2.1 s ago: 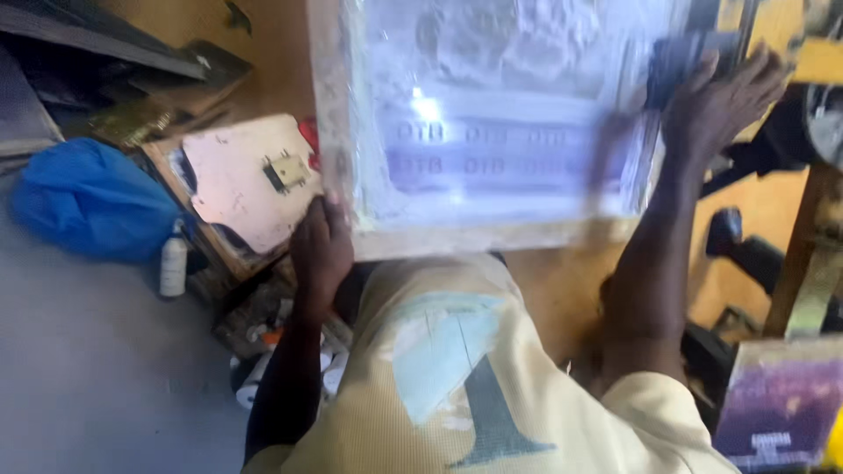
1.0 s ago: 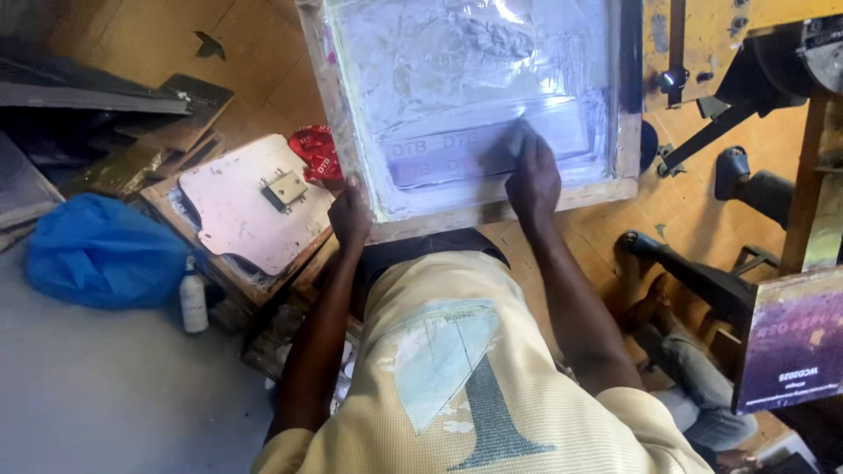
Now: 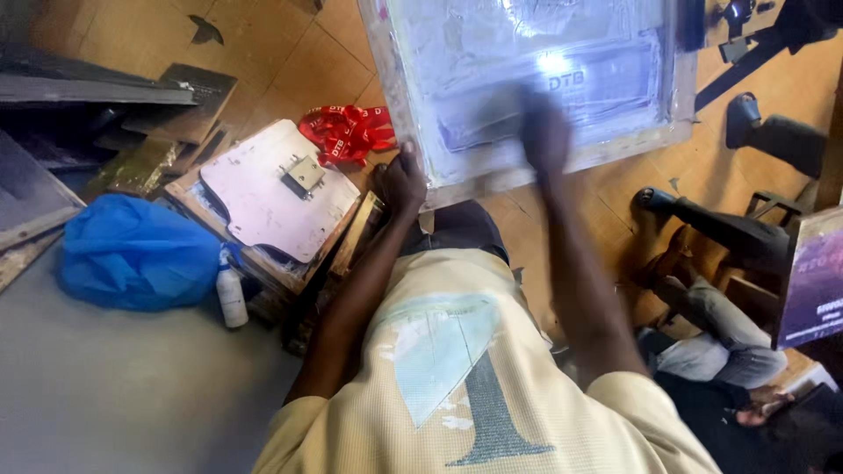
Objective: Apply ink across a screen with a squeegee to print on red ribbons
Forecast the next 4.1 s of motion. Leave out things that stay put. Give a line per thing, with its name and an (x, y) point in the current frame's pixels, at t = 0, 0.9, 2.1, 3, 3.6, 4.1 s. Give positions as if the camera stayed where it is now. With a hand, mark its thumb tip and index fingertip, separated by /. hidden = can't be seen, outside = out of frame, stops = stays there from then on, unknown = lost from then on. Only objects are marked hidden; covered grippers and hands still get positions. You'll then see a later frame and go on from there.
dark squeegee: (529, 103) (433, 130) (435, 96) outside outside outside
wooden-framed printing screen: (529, 72) (528, 74) (532, 69) (523, 25) (593, 19) (691, 47)
left hand: (407, 145)/(413, 167) (401, 143)/(408, 163) (409, 143)/(411, 160) (400, 140)/(408, 159) (418, 159)/(445, 167) (450, 157)/(458, 164)
right hand: (529, 113)/(527, 105) (450, 143)/(452, 131) (431, 129)/(449, 123) outside (460, 256)/(451, 252) (541, 242)/(529, 283)

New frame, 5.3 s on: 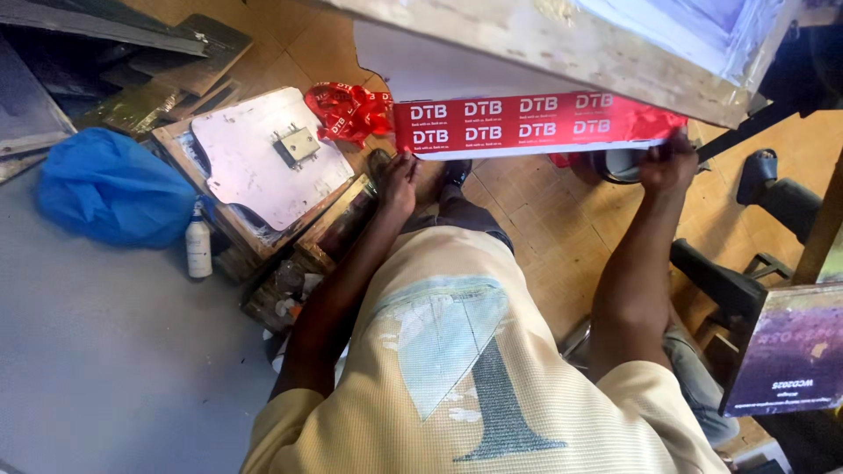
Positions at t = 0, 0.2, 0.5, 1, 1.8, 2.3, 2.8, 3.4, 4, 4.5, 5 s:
red DTB ribbon: (533, 132) (536, 131) (535, 130) (539, 148) (448, 139) (443, 141) (440, 139) (437, 140) (438, 142) (443, 142) (523, 142)
left hand: (411, 152)/(410, 149) (407, 151)/(416, 148) (413, 143)/(420, 142) (326, 140)/(330, 128) (233, 169)/(238, 167) (220, 169)/(225, 167) (220, 167)/(223, 169) (220, 160)/(220, 165) (219, 161)/(223, 164) (227, 167)/(233, 170) (436, 173)/(431, 145)
right hand: (683, 129)/(675, 150) (678, 120)/(679, 138) (639, 119)/(644, 143) (755, 165)/(752, 158) (658, 121)/(668, 139) (657, 124)/(670, 137) (658, 123)/(671, 136) (659, 123)/(669, 138) (657, 127)/(665, 140) (656, 124)/(675, 141) (479, 174)/(481, 153)

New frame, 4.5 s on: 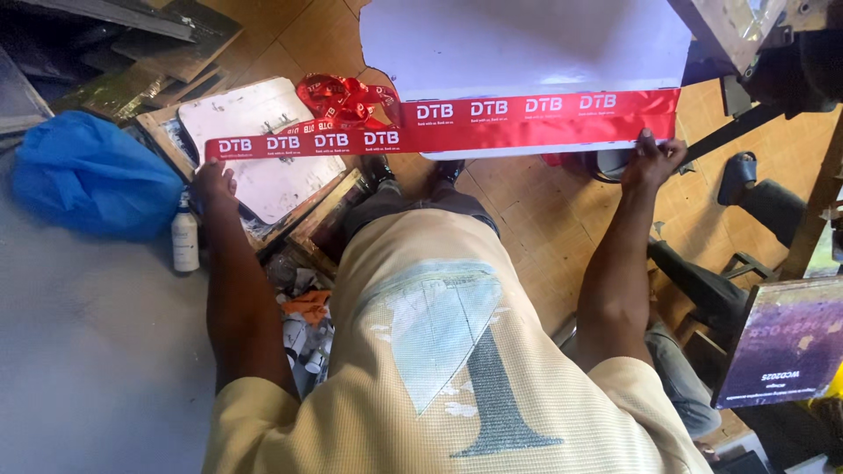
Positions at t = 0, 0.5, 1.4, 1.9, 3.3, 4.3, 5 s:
red DTB ribbon: (435, 137) (518, 137) (529, 139) stops
red DTB ribbon: (537, 107) (537, 107) (531, 114) (541, 110) (459, 131) (431, 121) (434, 121)
left hand: (207, 158)/(213, 162) (428, 168)/(423, 140) (363, 110)/(376, 120) (400, 136)/(400, 141) (218, 148)/(225, 146) (192, 149)/(197, 147) (199, 154)/(202, 152)
right hand: (648, 123)/(665, 140) (473, 169)/(476, 148) (686, 91)/(636, 94) (698, 100)/(690, 92) (716, 116)/(720, 108) (665, 105)/(669, 103) (667, 104)/(669, 111)

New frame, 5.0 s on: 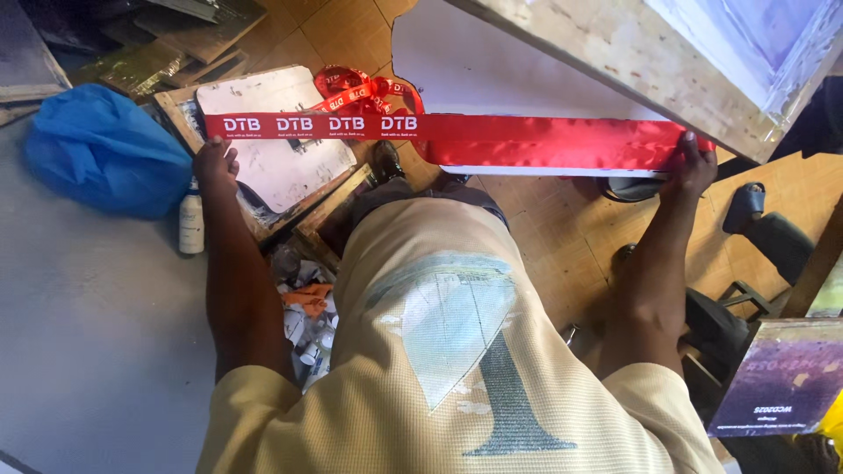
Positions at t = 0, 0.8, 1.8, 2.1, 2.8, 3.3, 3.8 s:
dark squeegee: hidden hidden outside outside outside outside (727, 78)
wooden-framed printing screen: (705, 46) (705, 46) (705, 46) (705, 46) (531, 2) (562, 93) (534, 104)
red DTB ribbon: (553, 154) (553, 154) (524, 154) (532, 153) (560, 141) hidden hidden
red DTB ribbon: (458, 128) (447, 124) (537, 126) (537, 126) (537, 126) hidden hidden
left hand: (220, 137)/(222, 135) (228, 142)/(223, 137) (455, 161)/(457, 130) (455, 143)/(451, 112) (443, 133)/(435, 120) (327, 205)/(323, 190) (376, 207)/(373, 218)
right hand: (687, 131)/(689, 138) (675, 140)/(685, 140) (555, 151)/(569, 137) (612, 148)/(630, 146) (677, 112)/(681, 102) (639, 228)/(651, 212) (757, 65)/(804, 55)

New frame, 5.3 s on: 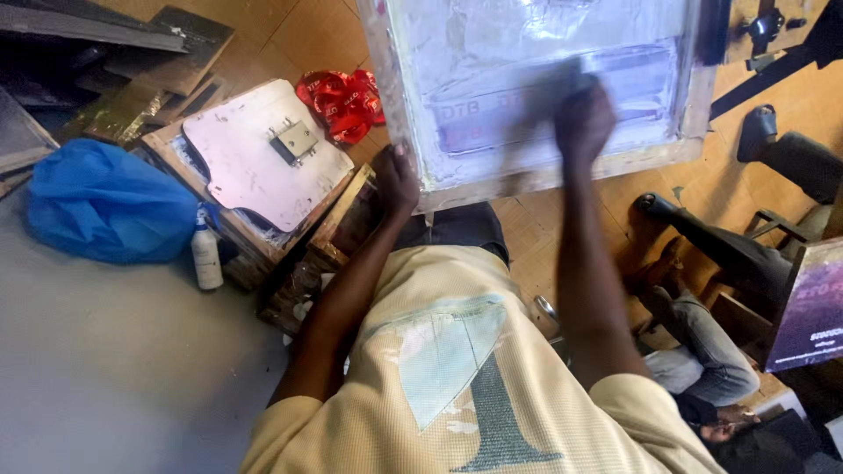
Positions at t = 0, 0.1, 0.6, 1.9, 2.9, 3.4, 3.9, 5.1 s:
dark squeegee: (569, 82) (465, 115) (657, 85) (694, 64) (425, 118) (693, 18) (728, 16) (728, 16)
wooden-framed printing screen: (540, 79) (541, 76) (534, 78) (535, 72) (539, 75) (534, 53) (556, 41) (729, 109)
left hand: (398, 148)/(408, 154) (398, 148)/(406, 150) (401, 147)/(407, 150) (403, 145)/(407, 155) (410, 157)/(410, 157) (407, 150)/(405, 169) (421, 177)/(400, 168) (450, 183)/(468, 169)
right hand: (582, 99)/(583, 89) (479, 131)/(484, 113) (657, 106)/(653, 108) (679, 76)/(701, 68) (425, 139)/(442, 125) (686, 15)/(709, 10) (573, 105)/(575, 90) (515, 258)/(518, 251)

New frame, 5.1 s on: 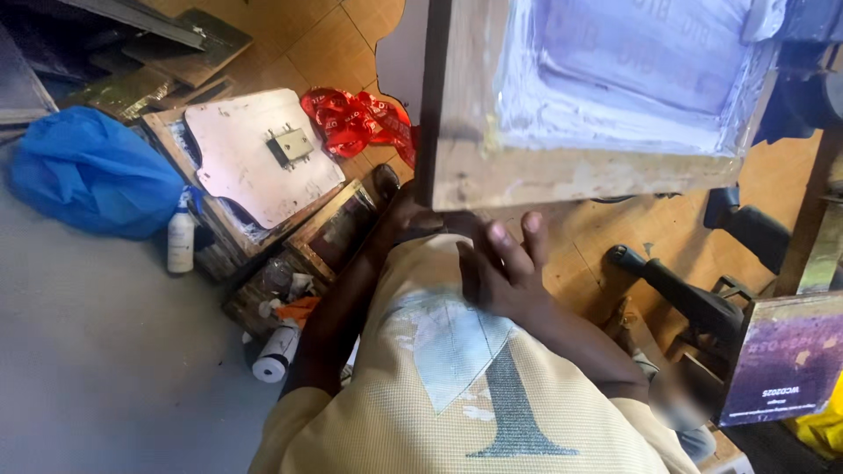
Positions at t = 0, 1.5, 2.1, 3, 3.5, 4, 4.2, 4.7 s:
wooden-framed printing screen: (606, 79) (739, 54) (739, 54) hidden hidden hidden hidden hidden
red DTB ribbon: hidden (542, 154) (545, 151) (463, 156) (457, 159) stops
left hand: (425, 192)/(444, 184) (423, 169)/(423, 168) (327, 153)/(333, 145) (246, 171)/(249, 168) (242, 178)/(245, 180) (231, 170)/(233, 172) stops
right hand: (462, 243)/(464, 233) (672, 143)/(673, 155) (745, 163)/(745, 153) (651, 149)/(659, 161) (650, 147)/(655, 156) (654, 147)/(657, 146) (652, 146)/(657, 160) (652, 146)/(659, 156)

